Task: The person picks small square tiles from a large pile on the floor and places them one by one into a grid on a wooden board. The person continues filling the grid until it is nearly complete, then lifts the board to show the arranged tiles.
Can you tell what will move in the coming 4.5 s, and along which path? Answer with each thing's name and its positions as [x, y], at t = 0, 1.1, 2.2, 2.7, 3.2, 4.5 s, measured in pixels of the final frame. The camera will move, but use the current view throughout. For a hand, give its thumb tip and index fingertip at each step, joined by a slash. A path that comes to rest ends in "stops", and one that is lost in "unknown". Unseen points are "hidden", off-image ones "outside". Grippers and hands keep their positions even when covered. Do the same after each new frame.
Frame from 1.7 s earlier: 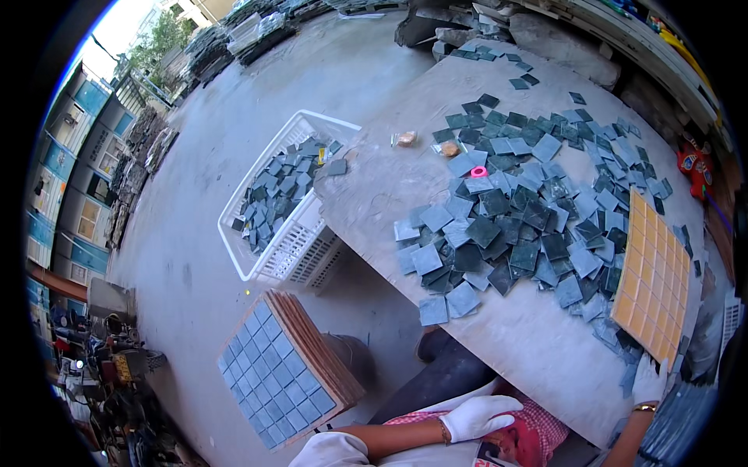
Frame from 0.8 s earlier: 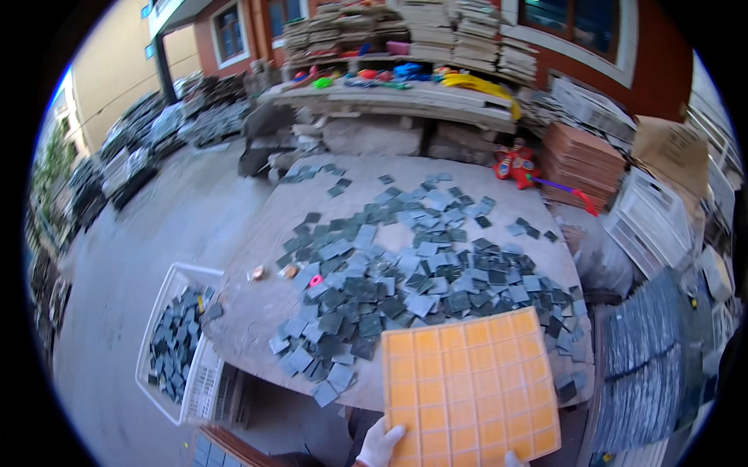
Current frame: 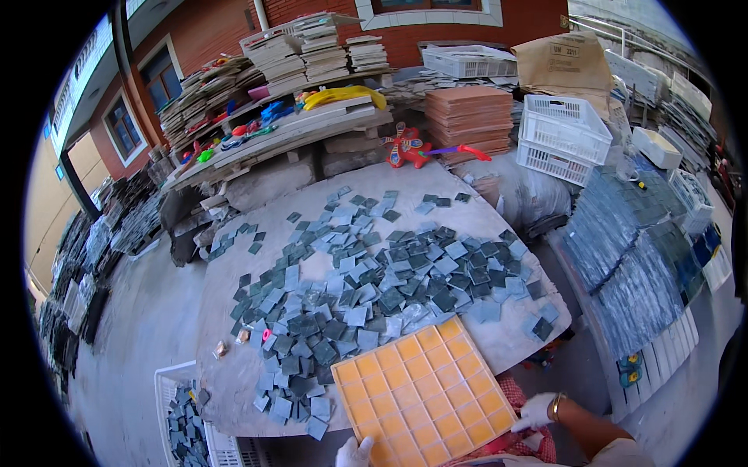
left hand: [371, 439]/[361, 437] [399, 290]/[392, 287] [382, 277]/[371, 269] [387, 357]/[379, 341] [360, 393]/[357, 381] [250, 297]/[249, 300]
right hand: [512, 425]/[522, 420] [437, 310]/[440, 290] [439, 258]/[448, 243] [414, 369]/[412, 349] [416, 326]/[419, 293] [406, 333]/[402, 311]

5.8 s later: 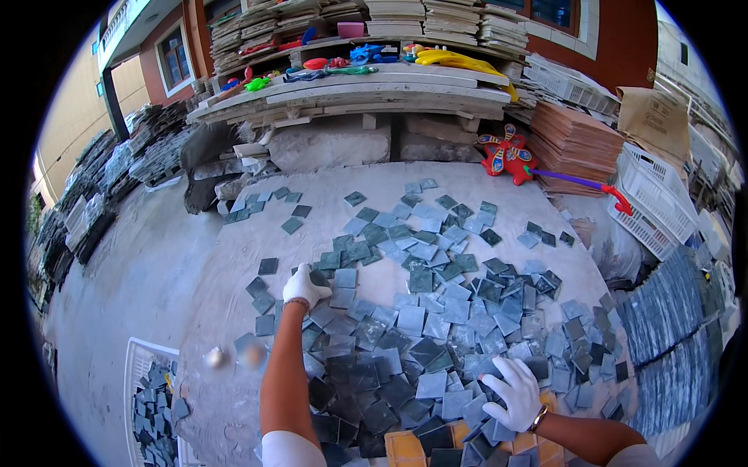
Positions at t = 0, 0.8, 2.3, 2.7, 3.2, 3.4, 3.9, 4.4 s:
left hand: [330, 291]/[310, 274] [344, 279]/[333, 250] [432, 279]/[422, 278] [450, 304]/[441, 299] [387, 281]/[382, 281] [407, 275]/[401, 271] [400, 258]/[397, 263] [415, 259]/[409, 263]
right hand: [484, 406]/[486, 379] [482, 408]/[484, 379] [523, 281]/[524, 265] [521, 311]/[521, 291] [461, 270]/[459, 252] [457, 279]/[453, 253] [444, 255]/[454, 241] [422, 261]/[435, 246]

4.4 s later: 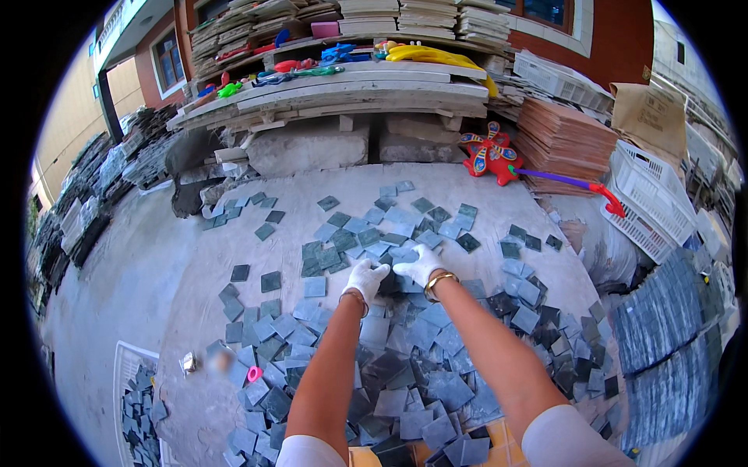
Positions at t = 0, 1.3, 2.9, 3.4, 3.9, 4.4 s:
left hand: [391, 265]/[386, 270] [291, 355]/[292, 351] [323, 420]/[317, 409] [319, 404]/[312, 394] [335, 405]/[329, 395] outside
right hand: [397, 268]/[413, 252] [413, 293]/[410, 279] [356, 395]/[351, 381] [363, 450]/[352, 434] outside/[475, 447] outside/[441, 456]

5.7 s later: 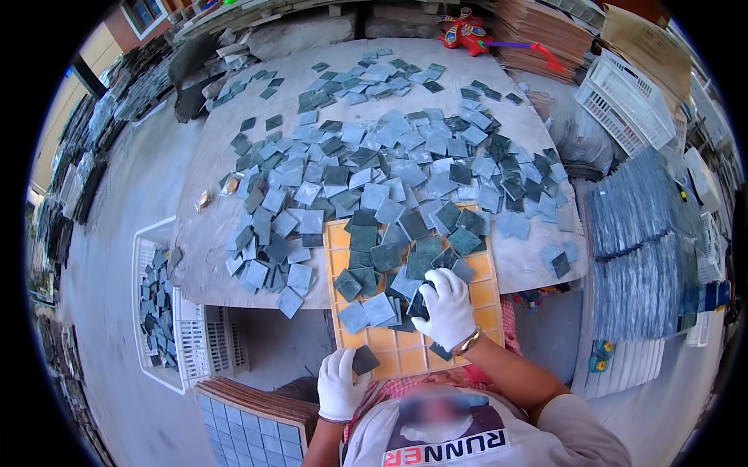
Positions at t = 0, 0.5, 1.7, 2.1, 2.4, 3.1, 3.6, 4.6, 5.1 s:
dark square tile: [420, 305] [497, 345] [491, 341] stops
dark green square tile: hidden hidden hidden hidden hidden [473, 337] [462, 351] stops
dark square tile: hidden hidden hidden hidden hidden [407, 346] [394, 363] [385, 363] [385, 363]
blue-gray square tile: [379, 309] [379, 309] [379, 309] [379, 309] [379, 309] [379, 309] [379, 309] [388, 314] [426, 312]
left hand: [364, 373]/[355, 350] [369, 384]/[357, 357] [360, 381]/[359, 360] [361, 375]/[366, 357] [391, 353]/[397, 328] [408, 361]/[409, 327] [391, 378]/[388, 350] [363, 335]/[348, 307] [363, 329]/[350, 303]
right hand: [415, 318]/[423, 291] [494, 357]/[495, 330] [448, 363]/[450, 334] [442, 364]/[437, 346] [451, 321]/[465, 295] [475, 332]/[468, 322] [466, 362]/[462, 337] [394, 326]/[392, 303] [436, 309]/[434, 284]

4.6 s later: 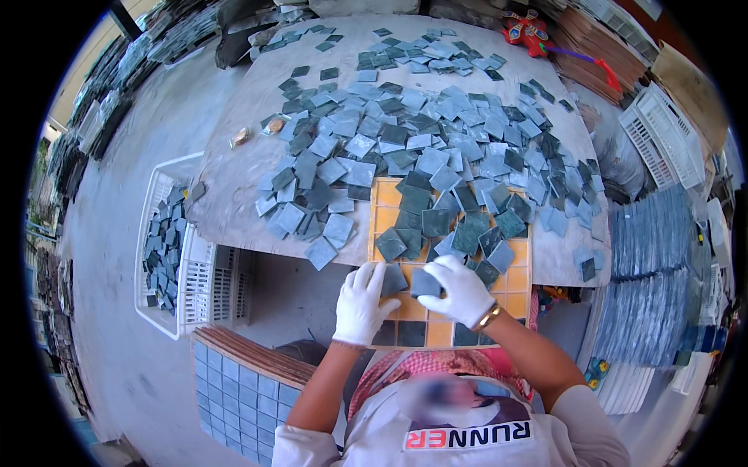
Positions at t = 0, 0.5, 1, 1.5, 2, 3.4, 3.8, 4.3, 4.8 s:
blue-gray square tile: [393, 280] [391, 280] [377, 300] [383, 311] [388, 305] stops
blue-gray square tile: [425, 283] [463, 287] [441, 298] [437, 334] stops
dark green square tile: [428, 289] [428, 289] [428, 289] [428, 289] [420, 301] [414, 305] stops
dark green square tile: hidden hidden hidden hidden hidden [420, 246] [422, 262] [440, 305] [443, 306]
dark green square tile: [390, 244] [390, 244] [390, 244] [390, 244] [390, 244] [390, 244] [390, 244] [393, 250] [411, 245]
left hand: [391, 301]/[384, 269] [392, 295]/[385, 265] [380, 316]/[371, 284] [371, 309]/[374, 295] [382, 324]/[384, 295] [394, 306]/[360, 260] [410, 326]/[389, 288] [393, 266]/[385, 234] [431, 335]/[439, 304]
right hand: [427, 296]/[430, 272] [473, 287]/[474, 262] [439, 316]/[446, 285] [441, 349]/[441, 326] [425, 317]/[425, 285] [425, 262]/[428, 237] [421, 280]/[429, 250] [444, 323]/[444, 297] [476, 299]/[489, 270]

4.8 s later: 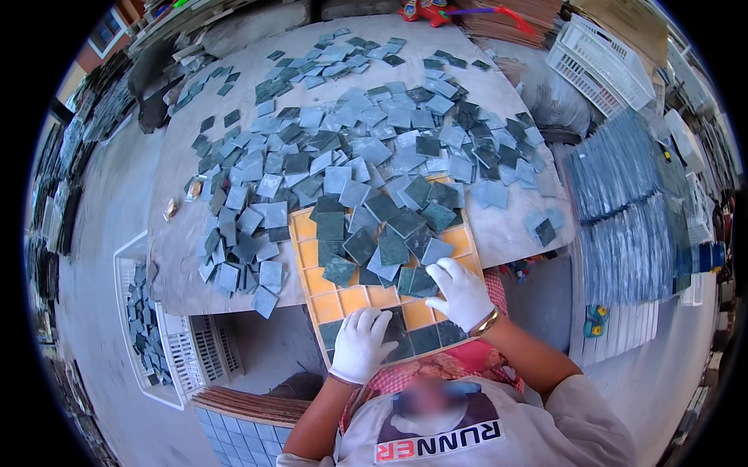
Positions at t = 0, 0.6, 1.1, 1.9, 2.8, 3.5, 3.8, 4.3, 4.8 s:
blue-gray square tile: [425, 281] [452, 285] [458, 276] [276, 347] hidden hidden hidden hidden hidden
dark green square tile: [408, 281] [408, 281] [408, 281] [413, 280] [462, 287] [417, 315] stops
dark green square tile: hidden hidden [422, 314] [421, 313] [423, 310] [356, 325] [391, 311] [399, 309] hidden
left hand: [393, 348]/[390, 317] [397, 349]/[391, 320] [422, 337]/[420, 303] [279, 349]/[274, 335] [423, 323]/[421, 300] [356, 313]/[372, 302] [381, 317]/[374, 293] [388, 324]/[381, 296] [140, 358]/[146, 352]
right hand: [428, 300]/[431, 269] [460, 302]/[437, 287] [467, 296]/[449, 269] [419, 297]/[419, 271] [462, 303]/[464, 274] [429, 326]/[419, 301] [424, 327]/[417, 306] [407, 315]/[407, 281] [463, 258]/[470, 241]

